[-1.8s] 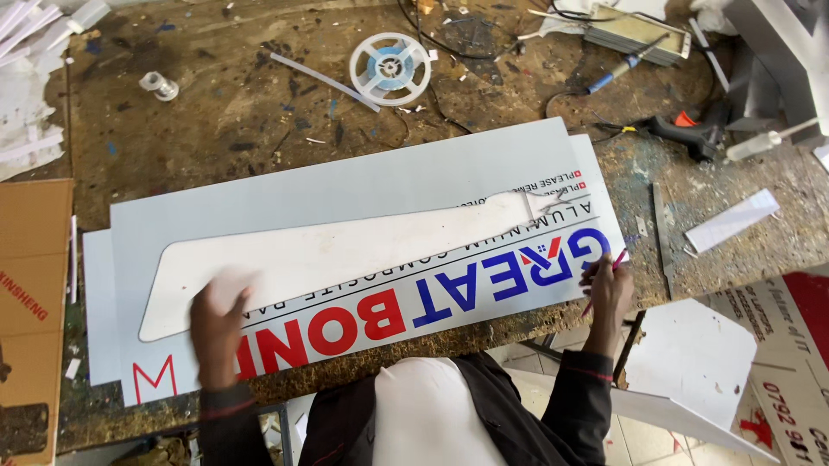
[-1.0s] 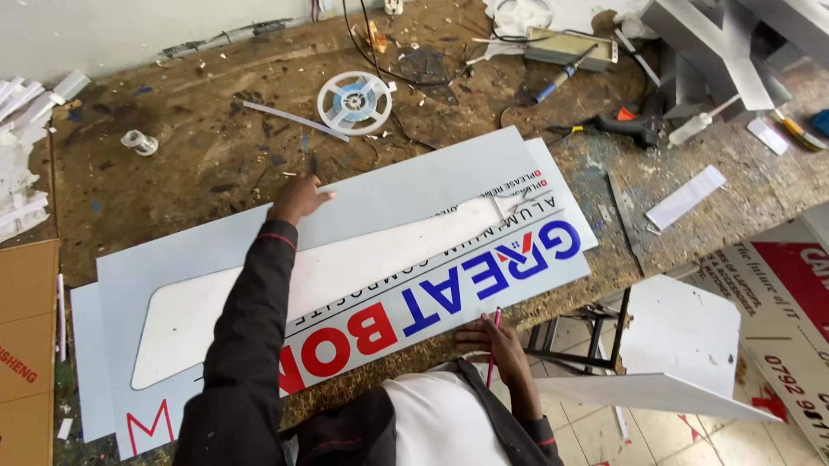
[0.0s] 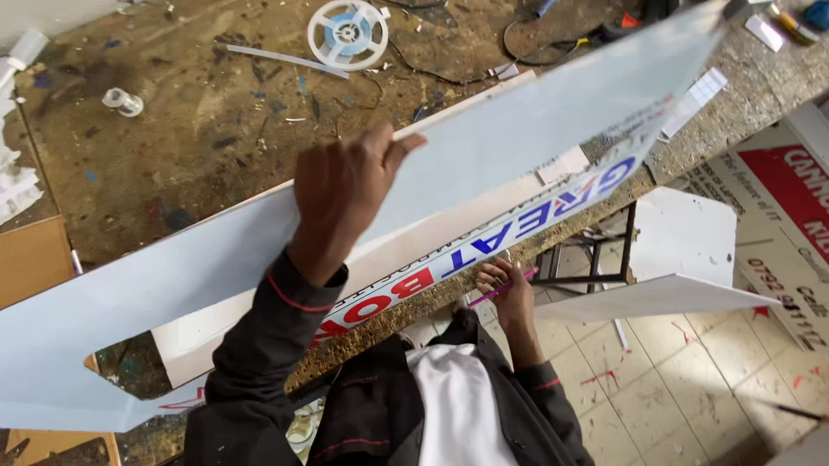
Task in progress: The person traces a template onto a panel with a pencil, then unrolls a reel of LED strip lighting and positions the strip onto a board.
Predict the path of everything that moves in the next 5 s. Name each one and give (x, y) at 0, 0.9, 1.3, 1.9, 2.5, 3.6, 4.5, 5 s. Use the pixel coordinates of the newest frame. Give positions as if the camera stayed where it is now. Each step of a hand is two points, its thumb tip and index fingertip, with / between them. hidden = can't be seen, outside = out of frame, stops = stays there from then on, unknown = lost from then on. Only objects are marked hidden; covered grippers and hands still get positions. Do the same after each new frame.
grey GREAT BOND cut-out template panel: (382, 246) (695, 393) outside (649, 345) (670, 327) (676, 302) (690, 294) (690, 294)
pink pencil: (503, 287) (781, 394) outside (720, 381) (745, 375) (642, 411) (513, 297) (515, 255)
left hand: (418, 145)/(378, 164) outside (650, 358)/(630, 347) (591, 336)/(576, 336) (642, 300)/(634, 294) (640, 284)/(634, 265) (496, 287)/(494, 283) (483, 261)/(485, 259)
right hand: (515, 262)/(495, 259) (804, 370)/(792, 365) outside (728, 367)/(729, 359) (764, 354)/(756, 344) (655, 410)/(631, 401) (525, 296)/(520, 291) (546, 248)/(536, 252)

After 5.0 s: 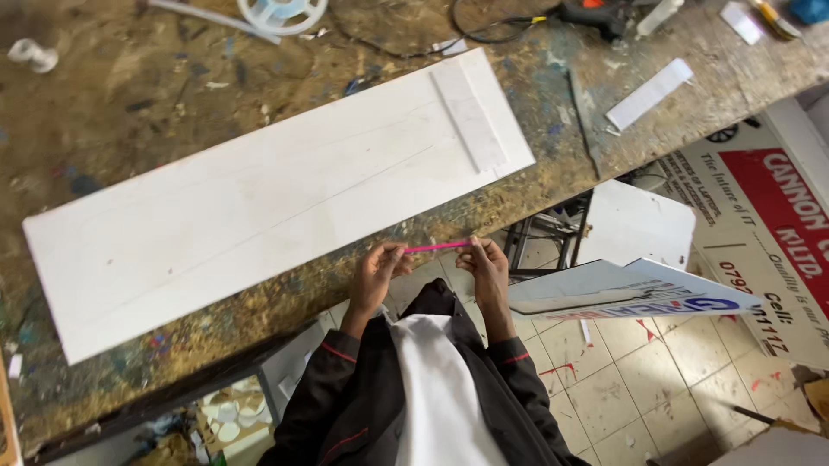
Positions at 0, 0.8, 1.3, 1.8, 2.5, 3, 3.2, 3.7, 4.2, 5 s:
pink pencil: (438, 246) (525, 117) (540, 82) (536, 69) (540, 78) stops
white and blue LED strip reel: (282, 8) (282, 8) (282, 8) outside (352, 115) (335, 146) (350, 148) (345, 168) (367, 181) (347, 180)
left hand: (401, 250)/(407, 248) (499, 122)/(501, 121) (416, 86)/(413, 87) (311, 30)/(302, 27) (409, 134)/(393, 147) (375, 171)/(374, 178) (362, 188)/(367, 191) (354, 209)/(353, 212) (368, 222)/(366, 232) (377, 216)/(369, 213)
right hand: (475, 240)/(466, 243) (558, 96)/(553, 109) (568, 91)/(571, 97) (545, 85)/(543, 97) (419, 126)/(411, 124) (377, 148)/(367, 142) (392, 117)/(381, 117) (365, 121)/(343, 110) (390, 141)/(366, 131) (394, 141)/(395, 149)

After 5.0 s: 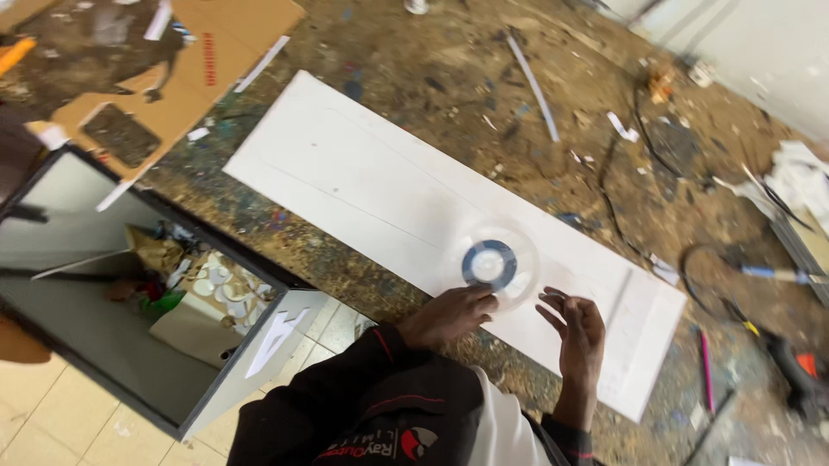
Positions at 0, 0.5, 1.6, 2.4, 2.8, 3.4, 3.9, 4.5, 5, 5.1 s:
white and blue LED strip reel: (491, 265) (500, 250) (526, 283) stops
left hand: (491, 321)/(488, 313) (479, 243)/(470, 251) (498, 274)/(504, 266) (516, 303)/(512, 297) (516, 297)/(523, 297) (529, 317)/(547, 299) (558, 341)/(579, 322) (572, 344)/(570, 340) (607, 386)/(600, 389) (611, 395)/(605, 397)
right hand: (570, 301)/(562, 304) (606, 303)/(601, 299) (501, 288)/(518, 265) (518, 308)/(513, 307) (517, 305)/(512, 310) (531, 305)/(523, 309) (547, 331)/(541, 322) (556, 342)/(574, 334) outside outside

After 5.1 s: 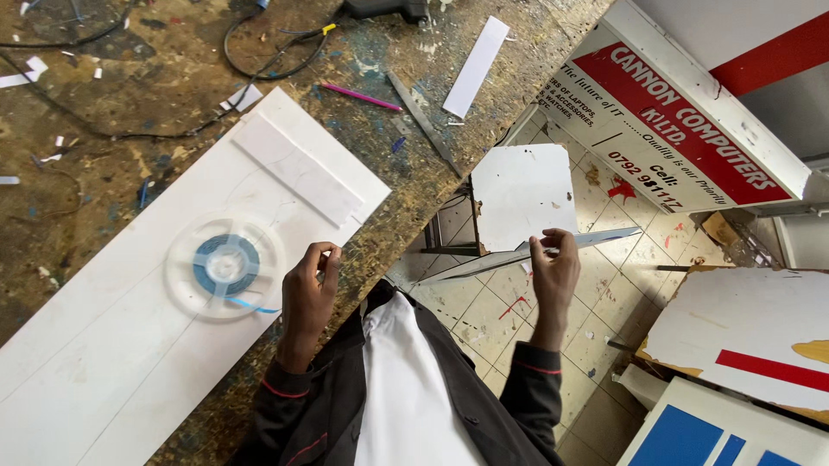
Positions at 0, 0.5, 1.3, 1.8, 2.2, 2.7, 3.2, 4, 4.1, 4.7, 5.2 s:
grey GREAT BOND cut-out template panel: (525, 256) (538, 261) (564, 349) (694, 355) (749, 283) (749, 162) (687, 92) (691, 37) (691, 37) (617, 104) (617, 104)
stained white rectangular sheet: hidden hidden (535, 261) (535, 261) (535, 261) (535, 261) (535, 261) (535, 261) (535, 261) (535, 261) (568, 253)
left hand: (332, 250)/(337, 251) (351, 240)/(353, 242) (441, 328)/(439, 313) (646, 335)/(642, 323) (722, 263)/(707, 263) (752, 141)/(742, 109) (691, 136)/(665, 130) (678, 119)/(654, 119) (671, 129)/(644, 130) (645, 209)/(624, 220) (576, 271)/(559, 275)
right hand: (534, 240)/(544, 234) (544, 268)/(544, 262) (669, 390)/(672, 389) (813, 388)/(801, 372) outside outside (789, 54)/(782, 45) outside outside (639, 119)/(628, 111) (604, 238)/(585, 227)

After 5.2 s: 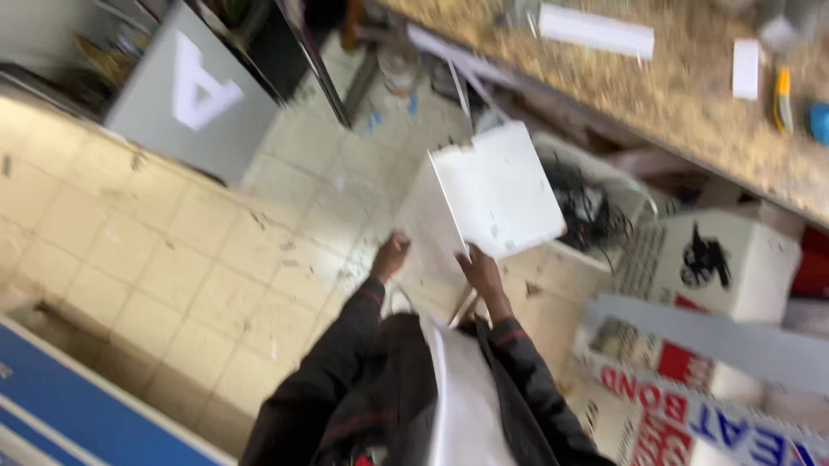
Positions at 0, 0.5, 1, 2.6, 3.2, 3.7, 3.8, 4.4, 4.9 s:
stained white rectangular sheet: (430, 233) (400, 179) (280, 95) outside outside outside outside outside outside
left hand: (412, 240)/(405, 234) (337, 230)/(368, 252) (238, 141)/(250, 138) outside outside outside outside outside outside
right hand: (454, 248)/(463, 236) (454, 217)/(456, 214) (461, 148)/(431, 154) unknown

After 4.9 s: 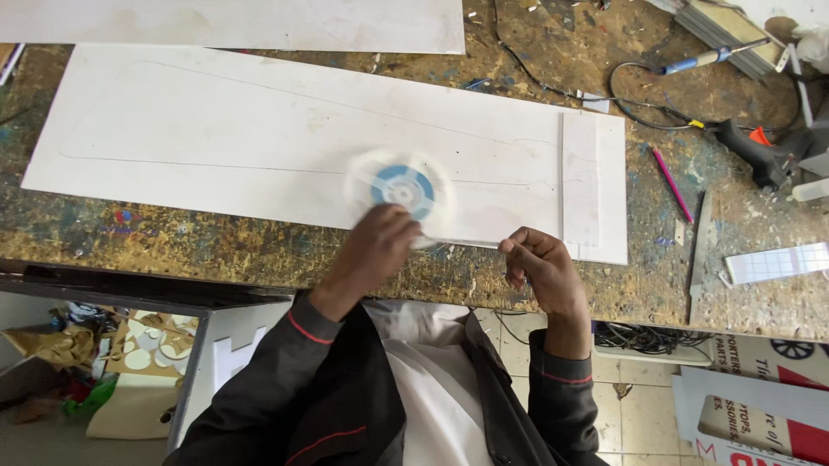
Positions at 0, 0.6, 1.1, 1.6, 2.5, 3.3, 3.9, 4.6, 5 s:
white and blue LED strip reel: (400, 193) (375, 177) (377, 168) (379, 185) (408, 198) stops
left hand: (417, 240)/(417, 235) (409, 88)/(419, 94) (366, 143)/(368, 174) (372, 128)/(372, 130) (433, 86)/(451, 79) (435, 100)/(433, 116) (434, 105)/(434, 121) (432, 102)/(429, 124) (431, 109)/(426, 129)
right hand: (506, 244)/(504, 254) (486, 95)/(467, 103) (574, 104)/(544, 122) (560, 115)/(536, 136) (447, 81)/(431, 83) (444, 89)/(434, 94) (443, 100)/(440, 105) (436, 90)/(421, 91) (437, 95)/(425, 96)

